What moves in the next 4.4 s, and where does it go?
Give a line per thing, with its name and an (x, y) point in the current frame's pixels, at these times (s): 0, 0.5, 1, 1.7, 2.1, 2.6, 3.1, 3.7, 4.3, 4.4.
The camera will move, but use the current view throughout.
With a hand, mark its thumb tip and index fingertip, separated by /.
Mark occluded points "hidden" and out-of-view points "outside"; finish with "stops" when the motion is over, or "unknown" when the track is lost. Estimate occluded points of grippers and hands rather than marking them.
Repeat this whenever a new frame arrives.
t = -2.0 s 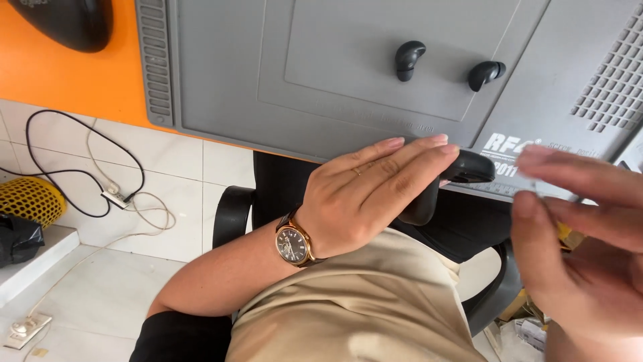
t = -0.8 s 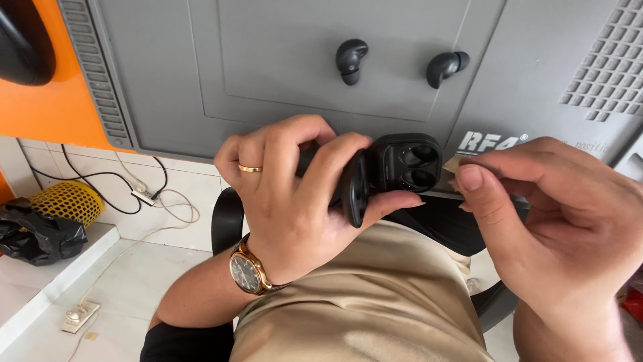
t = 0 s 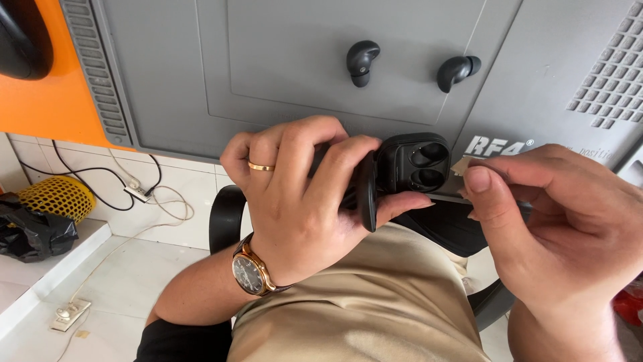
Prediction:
black earbud charging case: (404, 169) (411, 170) (370, 201) (356, 199) (371, 183) (376, 176) (368, 172) stops
thin metal pry tool: (464, 165) (462, 167) (435, 192) (399, 224) (424, 185) (416, 182) (419, 167) (411, 156) (410, 141) (409, 142)
left hand: (438, 201)/(369, 150) (431, 199)/(395, 159) (405, 234)/(326, 219) (382, 212)/(338, 174) (402, 200)/(356, 161) (400, 193)/(362, 153) (388, 185)/(354, 154) (380, 181)/(350, 159) stops
right hand: (474, 159)/(480, 165) (474, 159)/(474, 178) (435, 207)/(429, 198) (424, 230)/(419, 215) (440, 176)/(443, 182) (442, 164)/(441, 176) (438, 160)/(440, 170) (414, 158)/(424, 172) (421, 144)/(430, 164) (418, 143)/(427, 170)

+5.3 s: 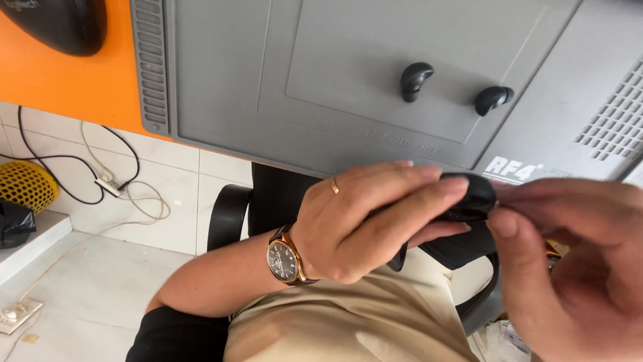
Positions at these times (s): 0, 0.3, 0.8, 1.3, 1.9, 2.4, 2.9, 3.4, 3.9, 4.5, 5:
black earbud charging case: (462, 203) (415, 206) (409, 200) (408, 195) (408, 198) (410, 197) (408, 198) (404, 202) (411, 204) (434, 220) (423, 261)
thin metal pry tool: (499, 204) (446, 197) (441, 180) (443, 195) (441, 185) (444, 192) (440, 194) hidden hidden (461, 238) (466, 280)
left hand: (461, 209)/(448, 180) (432, 221)/(411, 185) (433, 217)/(403, 177) (423, 211)/(402, 179) (425, 212)/(400, 175) (428, 211)/(401, 175) (425, 209)/(401, 175) (429, 214)/(403, 176) (438, 215)/(411, 169) (420, 226)/(419, 219) (397, 263)/(402, 260)
right hand: (503, 209)/(511, 197) (457, 191)/(459, 223) (452, 180)/(459, 200) (451, 196)/(452, 204) (457, 179)/(454, 195) (459, 184)/(458, 203) (456, 185)/(457, 206) (436, 183)/(450, 206) (445, 177)/(453, 198) (453, 217)/(471, 206) (434, 276)/(453, 248)

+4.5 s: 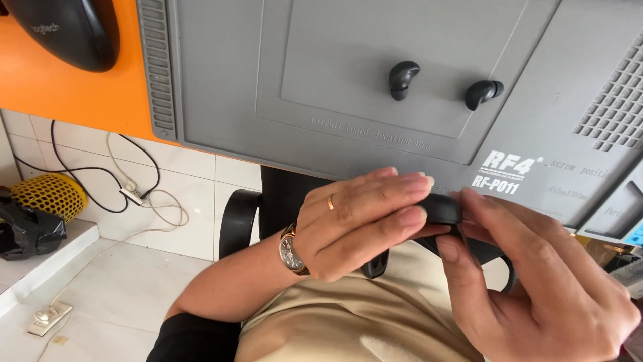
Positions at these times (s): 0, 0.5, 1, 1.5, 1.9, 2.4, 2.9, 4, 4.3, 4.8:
black earbud charging case: (432, 213) (421, 254) (413, 219) (405, 207) (402, 207) (405, 209) (403, 211) (400, 217) (404, 213) (404, 212)
thin metal pry tool: (460, 231) (465, 272) hidden hidden hidden (450, 181) (449, 181) (454, 193) (454, 204) (516, 182)
left hand: (420, 221)/(416, 212) (396, 257)/(400, 253) (416, 217)/(405, 200) (427, 220)/(402, 182) (391, 207)/(402, 183) (421, 223)/(406, 187) (384, 207)/(401, 195) (414, 223)/(407, 192) (418, 215)/(405, 195) (426, 223)/(400, 195)
right hand: (452, 210)/(469, 198) (432, 268)/(451, 241) (466, 209)/(469, 212) (438, 188)/(451, 209) (431, 187)/(444, 209) (437, 189)/(444, 211) (433, 189)/(442, 216) (434, 203)/(447, 196) (469, 206)/(471, 192) (517, 185)/(526, 164)

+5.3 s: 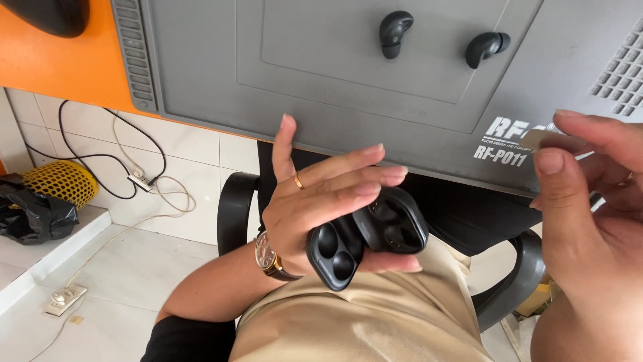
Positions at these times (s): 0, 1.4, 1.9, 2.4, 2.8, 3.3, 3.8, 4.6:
black earbud charging case: (372, 229) (355, 230) (338, 256) (398, 171) (390, 183) (394, 199) (383, 209) (384, 213)
thin metal pry tool: (548, 141) (525, 132) (510, 152) (507, 169) (446, 176) (479, 199) (469, 233) (445, 227)
left hand: (422, 265)/(378, 190) (353, 280)/(387, 198) (302, 264)/(373, 236) (446, 218)/(377, 168) (400, 235)/(379, 187) (366, 298)/(399, 211) (396, 225)/(331, 170) (400, 237)/(400, 176)
right hand: (548, 148)/(565, 120) (532, 133)/(541, 114) (512, 153)/(519, 146) (505, 174)/(520, 166) (460, 171)/(457, 170) (503, 194)/(507, 187) (464, 228)/(465, 218) (444, 211)/(449, 214)

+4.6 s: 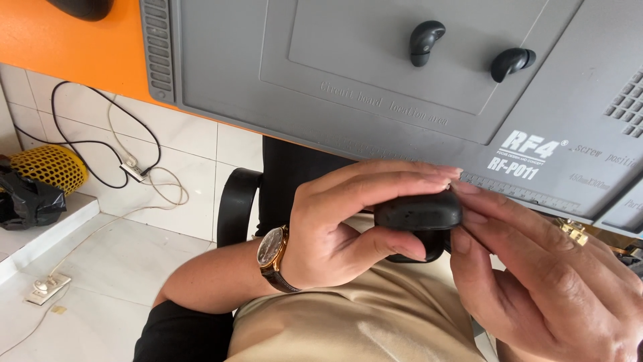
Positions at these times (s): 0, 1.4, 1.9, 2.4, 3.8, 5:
black earbud charging case: (416, 218) (405, 218) (406, 217) (408, 219) (380, 221) (398, 220)
thin metal pry tool: (470, 234) (465, 231) (464, 232) (459, 219) (424, 220) (458, 235)
left hand: (431, 243)/(434, 182) (390, 237)/(425, 180) (394, 231)/(424, 177) (397, 265)/(420, 179) (332, 200)/(392, 185) (358, 211)/(411, 188)
right hand: (470, 218)/(476, 222) (470, 212)/(473, 221) (469, 212)/(471, 218) (467, 198)/(463, 214) (450, 210)/(447, 214) (452, 208)/(449, 214)

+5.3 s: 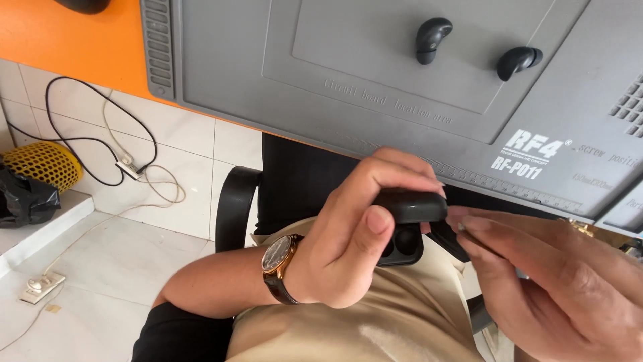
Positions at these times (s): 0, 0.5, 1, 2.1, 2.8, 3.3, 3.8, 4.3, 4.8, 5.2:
black earbud charging case: (409, 216) (417, 220) (415, 218) (412, 218) (409, 220) (408, 220) (408, 222) (416, 217) (422, 217) (424, 214)
thin metal pry tool: (470, 237) (444, 244) (439, 243) hidden (444, 245) (433, 245) (431, 247) (433, 235) (439, 222) hidden
left hand: (378, 215)/(429, 189) (391, 228)/(439, 193) (392, 229)/(432, 191) (393, 208)/(419, 190) (381, 209)/(428, 195) (379, 209)/(426, 195) (381, 210)/(424, 198) (394, 252)/(432, 187) (408, 246)/(438, 186) (406, 244)/(444, 151)
right hand: (476, 231)/(476, 221) (448, 236)/(451, 234) (445, 241)/(442, 230) (424, 199)/(441, 210) (460, 246)/(458, 236) (443, 236)/(450, 236) (443, 240)/(444, 246) (441, 242)/(439, 232) (457, 206)/(450, 212) (446, 207)/(446, 209)

